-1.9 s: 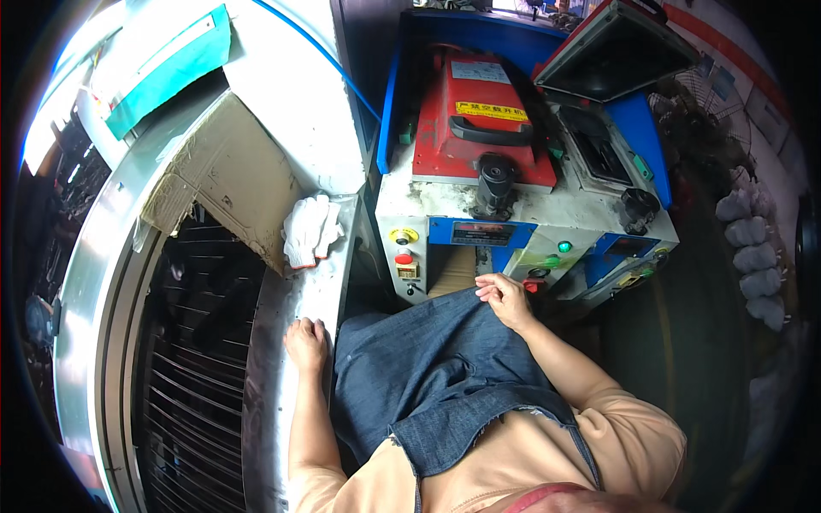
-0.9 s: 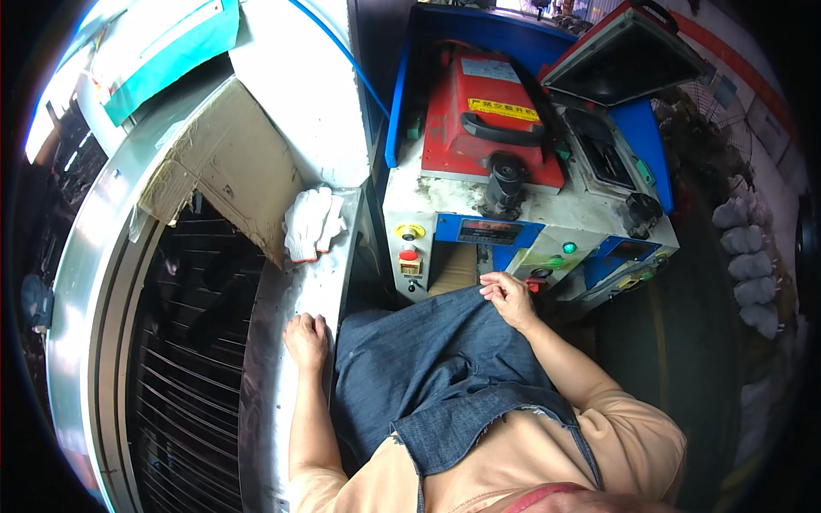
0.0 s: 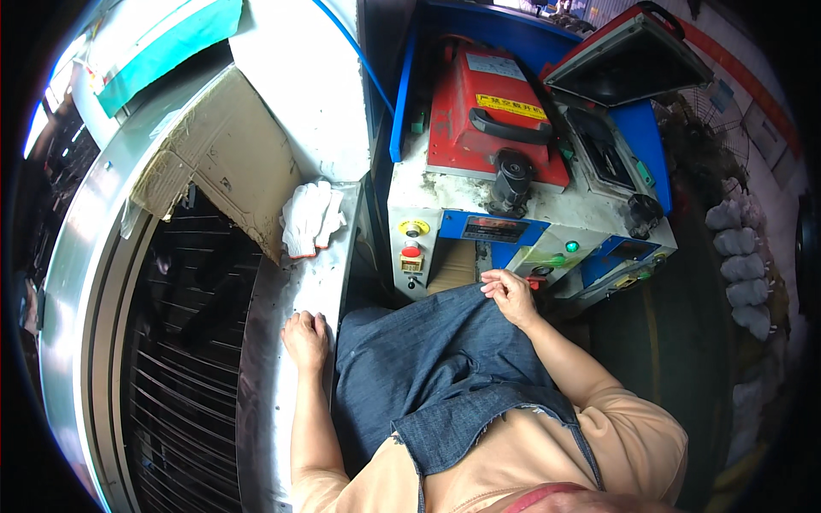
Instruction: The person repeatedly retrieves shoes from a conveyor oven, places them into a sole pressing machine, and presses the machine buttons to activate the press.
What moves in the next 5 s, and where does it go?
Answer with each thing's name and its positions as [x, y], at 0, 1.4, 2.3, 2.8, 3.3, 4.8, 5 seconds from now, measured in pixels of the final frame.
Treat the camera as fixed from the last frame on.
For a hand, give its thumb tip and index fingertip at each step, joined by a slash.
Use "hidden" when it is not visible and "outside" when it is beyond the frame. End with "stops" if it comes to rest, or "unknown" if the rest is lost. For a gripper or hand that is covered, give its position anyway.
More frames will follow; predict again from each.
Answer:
left hand: [318, 316]/[312, 324] [278, 345]/[283, 352] [253, 390]/[248, 391] [249, 388]/[244, 391] [257, 388]/[250, 387] [250, 388]/[246, 398] [249, 388]/[244, 397]
right hand: [496, 285]/[485, 275] [490, 272]/[478, 259] [490, 287]/[481, 276] [485, 287]/[479, 275] [497, 276]/[488, 265] stops

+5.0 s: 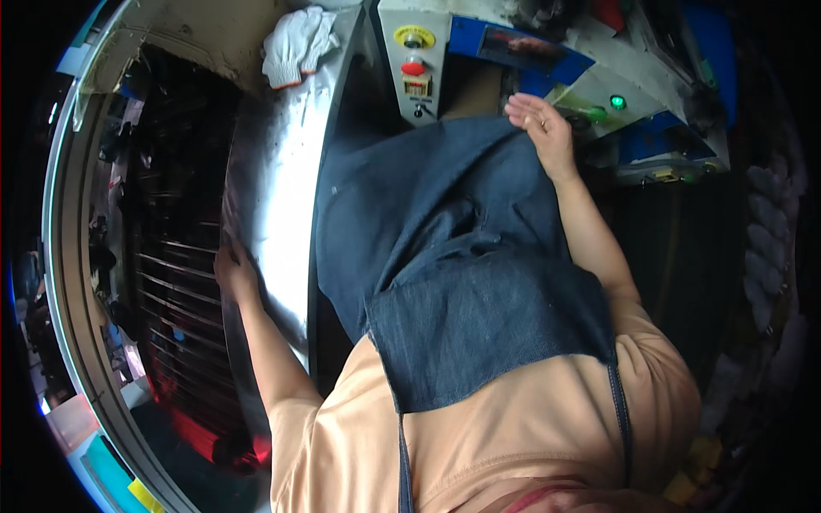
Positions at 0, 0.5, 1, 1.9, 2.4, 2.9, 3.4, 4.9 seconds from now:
black leather shoe: hidden hidden outside [333, 86] [181, 339] hidden hidden hidden
left hand: [236, 242]/[233, 253] [238, 242]/[235, 250] [240, 247]/[240, 256] [303, 149]/[368, 89] [181, 335]/[181, 327] [206, 406]/[215, 410] [203, 304]/[200, 302] [157, 321]/[163, 319]
right hand: [525, 116]/[517, 96] [524, 114]/[516, 95] outside [472, 83]/[411, 80] [426, 150]/[409, 144] [420, 164]/[408, 149] [477, 112]/[465, 103] [484, 117]/[481, 109]

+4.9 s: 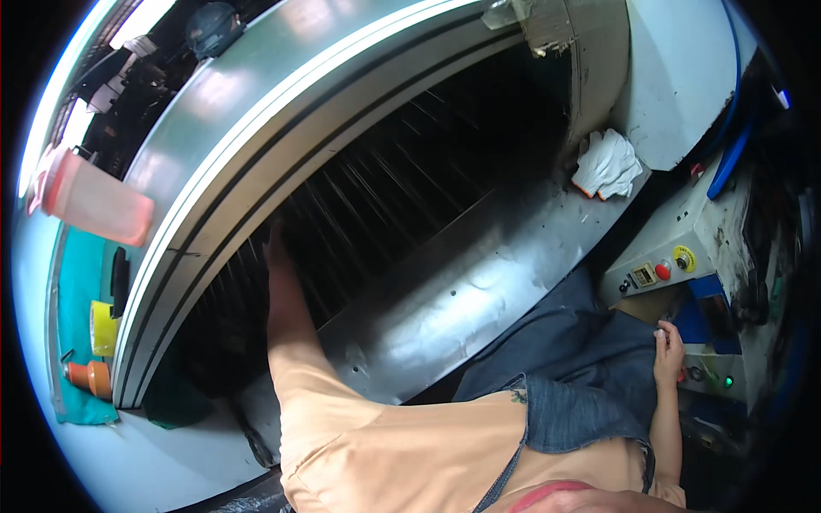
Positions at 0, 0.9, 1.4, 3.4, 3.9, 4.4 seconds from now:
black leather shoe: hidden [642, 381] [777, 310] [760, 215] hidden hidden
left hand: [277, 217]/[278, 218] [602, 404]/[678, 396] [565, 229]/[560, 207] [640, 264]/[636, 262] [606, 242]/[591, 244] [533, 241]/[520, 243]
right hand: [661, 331]/[662, 323] [689, 393]/[658, 363] unknown

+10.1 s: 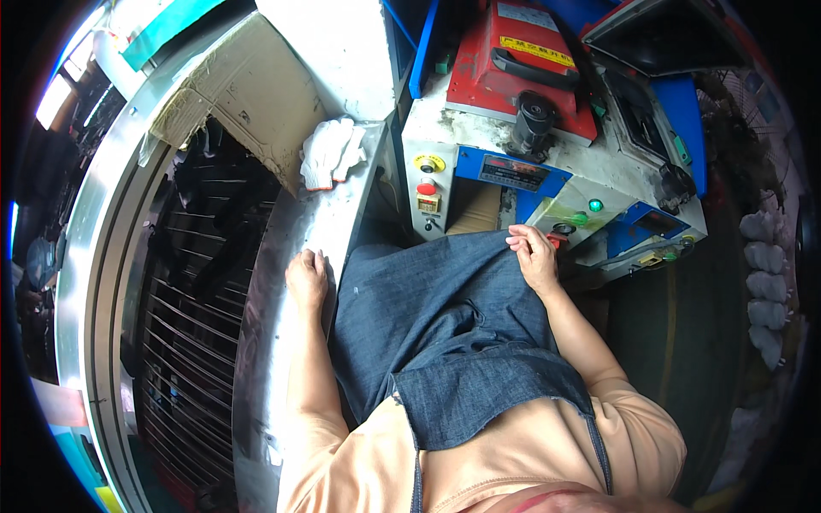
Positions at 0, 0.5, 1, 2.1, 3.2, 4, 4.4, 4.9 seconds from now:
right hand: [524, 242]/[514, 228] [523, 243]/[514, 228] [523, 243]/[514, 229] [523, 244]/[513, 228] [522, 243]/[514, 228] [522, 243]/[514, 228] [522, 243]/[514, 228] [531, 215]/[525, 197]

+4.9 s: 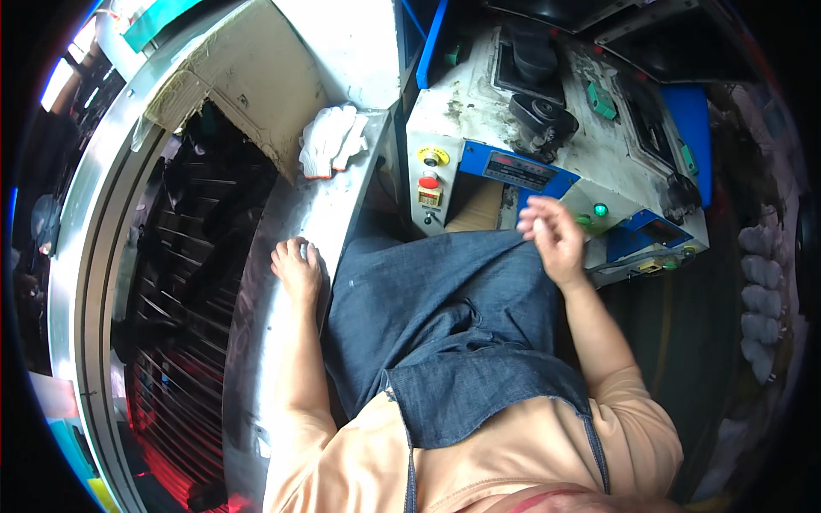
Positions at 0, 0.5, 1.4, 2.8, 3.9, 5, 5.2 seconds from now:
black leather shoe: [534, 55] [521, 54] [417, 153] hidden hidden hidden hidden
black leather shoe: hidden hidden hidden [158, 351] [380, 300] [529, 48] [529, 49]
left hand: [309, 247]/[300, 242] [322, 245]/[311, 238] [362, 242]/[381, 203] [164, 332]/[158, 352] [351, 351]/[407, 284] [346, 233]/[333, 218] [347, 234]/[334, 218]
right hand: [536, 218]/[531, 199] [525, 61]/[551, 38] [530, 175]/[481, 165] [423, 226]/[418, 225] [473, 227]/[410, 245] [522, 75]/[531, 45] [523, 72]/[534, 44]

